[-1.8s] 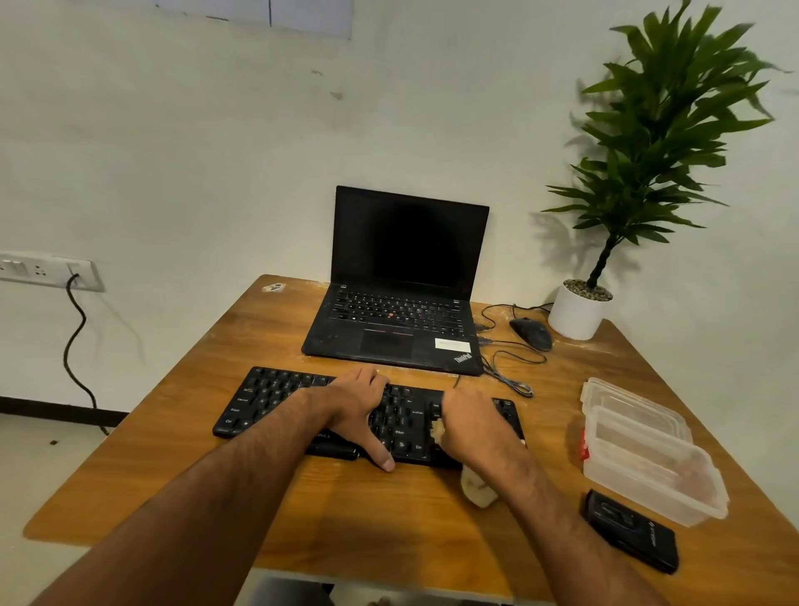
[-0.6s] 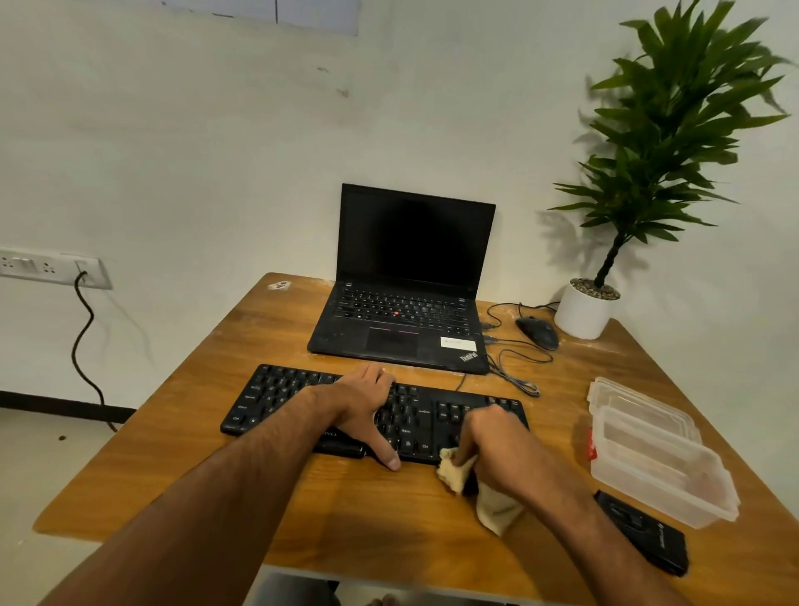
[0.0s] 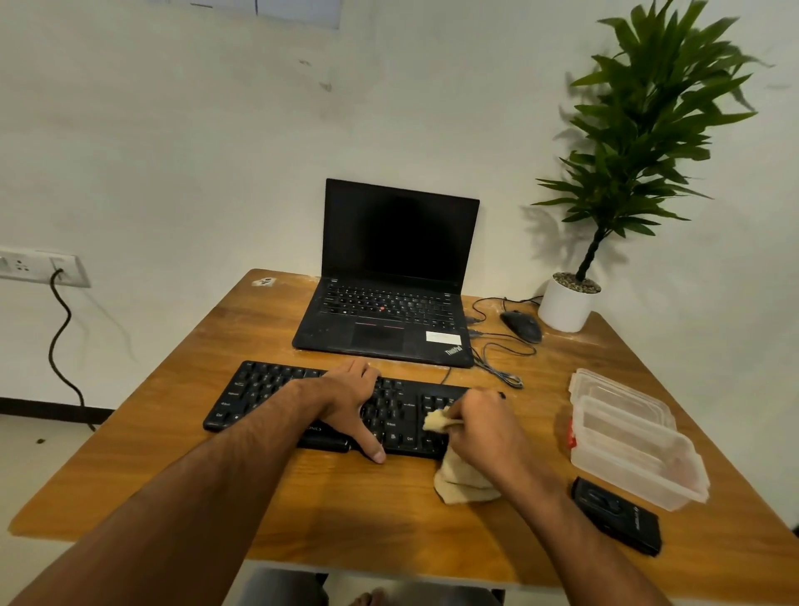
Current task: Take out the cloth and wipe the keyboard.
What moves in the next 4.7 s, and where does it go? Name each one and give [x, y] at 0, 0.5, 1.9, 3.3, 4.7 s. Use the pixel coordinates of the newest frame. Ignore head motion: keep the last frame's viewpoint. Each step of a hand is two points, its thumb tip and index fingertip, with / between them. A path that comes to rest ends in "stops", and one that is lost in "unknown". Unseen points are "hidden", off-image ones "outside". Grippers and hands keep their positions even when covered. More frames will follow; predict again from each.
black keyboard: [360, 409] [364, 411] [344, 411] stops
beige cleaning cloth: [457, 469] [449, 477] [463, 396] [481, 398] [459, 427]
left hand: [379, 455]/[378, 374] [374, 455]/[380, 371] [406, 464]/[408, 382] stops
right hand: [455, 426]/[446, 414] [451, 443]/[448, 428] [470, 401]/[460, 383] [480, 406]/[480, 408] [455, 400]/[447, 389]

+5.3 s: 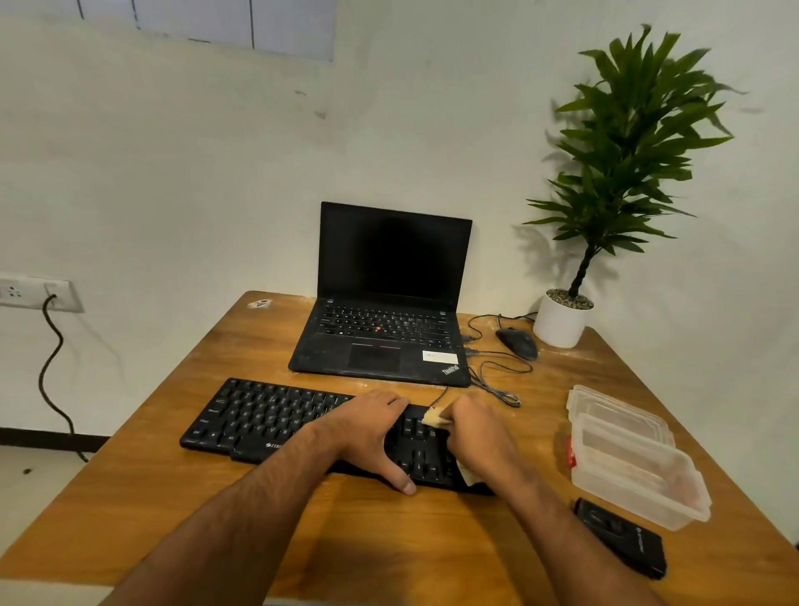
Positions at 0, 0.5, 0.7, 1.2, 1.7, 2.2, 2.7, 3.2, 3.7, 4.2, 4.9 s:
beige cleaning cloth: [452, 442] [452, 443] [448, 443] [449, 455] [456, 479] [449, 489] [497, 464] [506, 538] [504, 532] [552, 560] [545, 533]
left hand: [411, 486]/[412, 400] [412, 487]/[411, 402] [413, 486]/[410, 406] [411, 485]/[412, 403] [411, 487]/[412, 407] [409, 487]/[412, 405] [413, 489]/[411, 406] [415, 488]/[410, 407] [415, 489]/[410, 407] [418, 488]/[411, 406] [304, 478]/[275, 384]
right hand: [448, 425]/[440, 412] [449, 419]/[443, 414] [467, 447]/[451, 433] [467, 452]/[455, 443] [463, 461]/[451, 452] [464, 476]/[447, 458] [489, 426]/[485, 417] [495, 482]/[498, 470] [499, 494]/[479, 472] [509, 508]/[507, 481] [421, 487]/[476, 420]

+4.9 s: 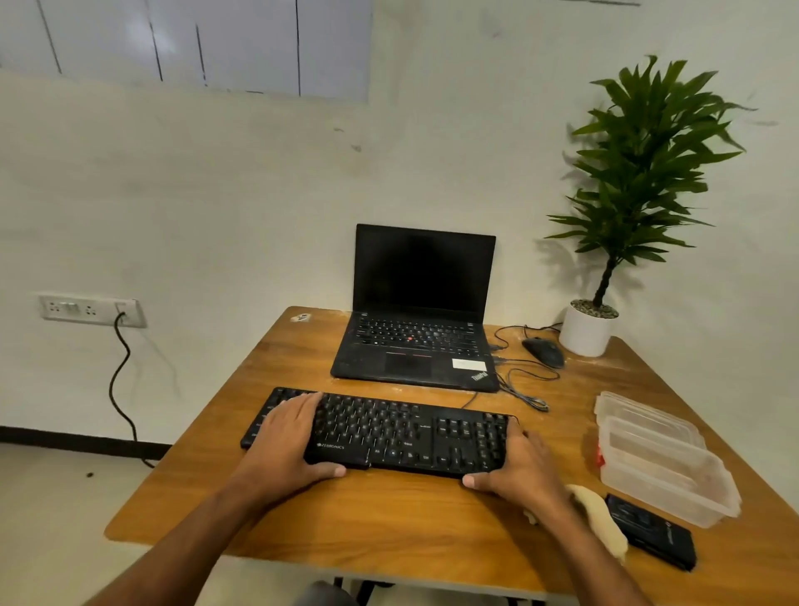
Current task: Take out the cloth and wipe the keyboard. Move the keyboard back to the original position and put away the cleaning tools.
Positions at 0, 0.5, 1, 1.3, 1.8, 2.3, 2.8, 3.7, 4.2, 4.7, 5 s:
black keyboard: [383, 432] [390, 430] [406, 409] stops
beige cleaning cloth: [594, 517] [594, 517] [594, 517] [594, 517] [594, 517] [594, 517] [609, 527] [614, 475] [620, 463] [674, 448] [640, 455]
left hand: [350, 467]/[323, 384] [335, 470]/[269, 408] [360, 440]/[297, 389] [359, 436]/[298, 384] [357, 432]/[294, 383] [433, 417]/[386, 359] [564, 498]/[554, 458] [556, 438]/[553, 439] [553, 411]/[553, 433] [578, 450]/[571, 435] [562, 412]/[571, 419]
right hand: [456, 479]/[506, 420] [460, 479]/[503, 426] [476, 452]/[509, 406] [477, 449]/[506, 404] [481, 445]/[507, 405] [543, 449]/[550, 416] [573, 495]/[580, 473] [601, 479]/[595, 449] [610, 441]/[596, 445] [631, 375]/[614, 379] [631, 379]/[616, 386]

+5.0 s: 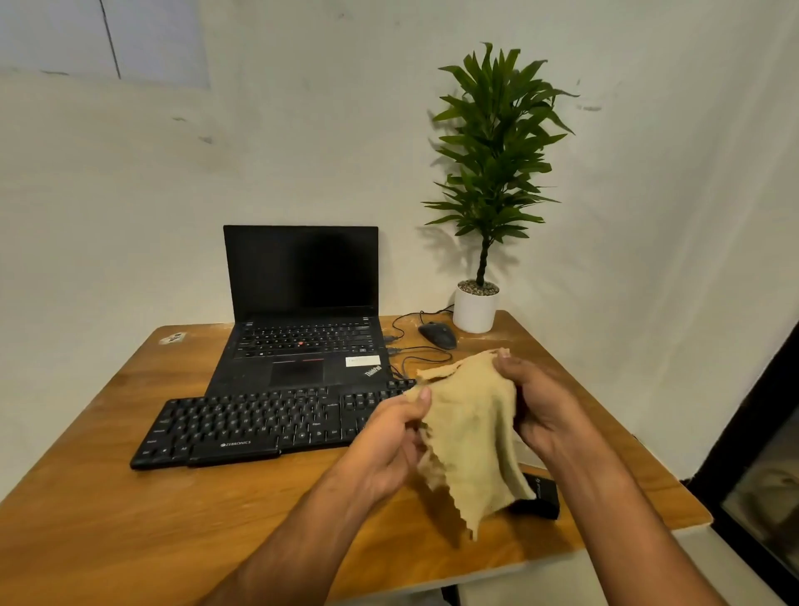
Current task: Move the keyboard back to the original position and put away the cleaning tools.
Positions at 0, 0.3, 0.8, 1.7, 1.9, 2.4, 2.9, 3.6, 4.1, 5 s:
beige cleaning cloth: [472, 437] [449, 454] [460, 438] [452, 431] [453, 419] [475, 409] [535, 394] [539, 412] [541, 432] [547, 430]
small black cleaning kit case: [536, 497] [536, 497] [536, 497] [536, 497] [536, 497] [536, 497] [536, 497] [536, 497] [536, 497] [521, 486]
left hand: [434, 398]/[446, 402] [452, 416]/[419, 417] [455, 430]/[443, 410] [429, 449]/[434, 415] [420, 440]/[430, 408] [443, 385]/[455, 401] [501, 388]/[497, 380] [534, 388]/[498, 376] [517, 407]/[519, 393] [509, 467]/[506, 445]
right hand: [490, 355]/[482, 363] [471, 445]/[474, 374] [466, 434]/[465, 390] [469, 453]/[479, 380] [481, 436]/[479, 393] [532, 390]/[518, 392] [569, 409]/[567, 384] [568, 408]/[575, 399] [560, 417]/[567, 412] [506, 480]/[512, 444]

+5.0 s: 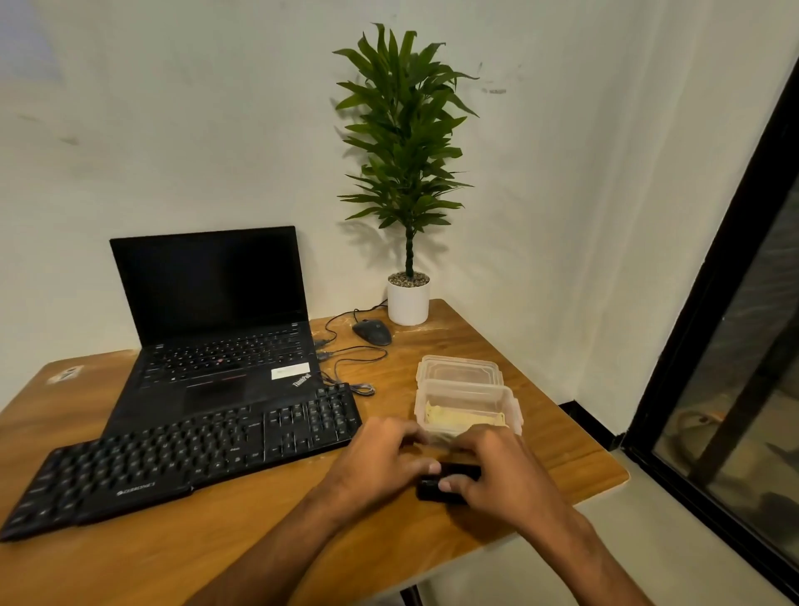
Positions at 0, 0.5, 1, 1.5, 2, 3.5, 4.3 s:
small black cleaning kit case: [447, 482] [453, 475] [468, 392] [466, 406] stops
clear plastic lid: [459, 370] [459, 370] [459, 370] [459, 370] [461, 371] [472, 360] [469, 407]
left hand: [439, 463]/[436, 440] [440, 490]/[442, 446] [457, 409]/[455, 372] [450, 421]/[453, 400] [431, 376]/[423, 358] [430, 331]/[425, 324] [424, 380]/[425, 381]
right hand: [434, 479]/[440, 439] [460, 491]/[445, 451] [476, 415]/[467, 381] [471, 418]/[464, 400] [503, 369]/[516, 360] [521, 345]/[524, 338] [508, 393]/[510, 400]

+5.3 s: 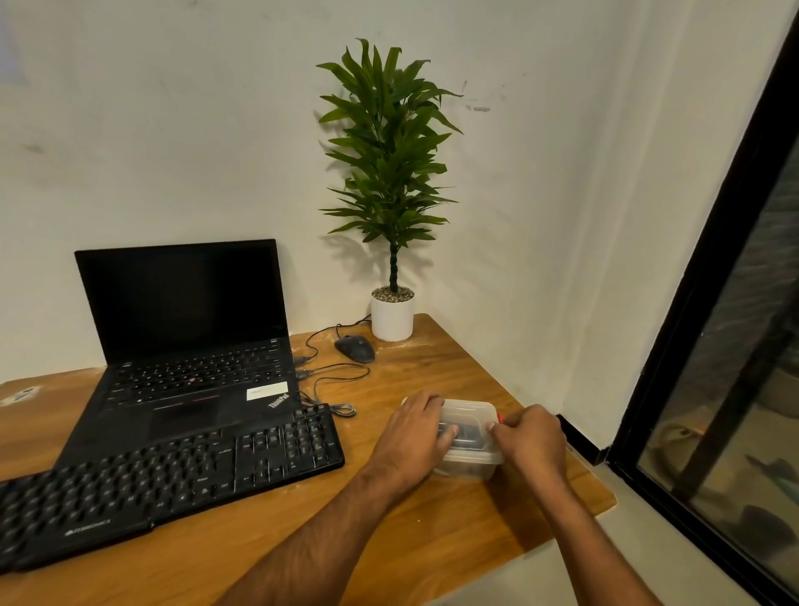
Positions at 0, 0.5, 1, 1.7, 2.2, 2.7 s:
small black cleaning kit case: [457, 435] [457, 435] [457, 435] [448, 429] [422, 346] [413, 337]
clear plastic box with red clips: [454, 454] [441, 450] [440, 450] [445, 441] [422, 364] [414, 356]
clear plastic lid: [454, 429] [441, 426] [440, 427] [444, 419] [422, 349] [414, 343]
left hand: [456, 421]/[446, 390] [422, 419]/[403, 420] [419, 421]/[409, 421] [442, 429]/[405, 411] [404, 362]/[391, 346] [402, 354]/[385, 346]
right hand: [490, 423]/[498, 428] [460, 426]/[467, 420] [460, 425]/[466, 419] [445, 457]/[467, 406] [425, 372]/[445, 342] [417, 364]/[435, 336]

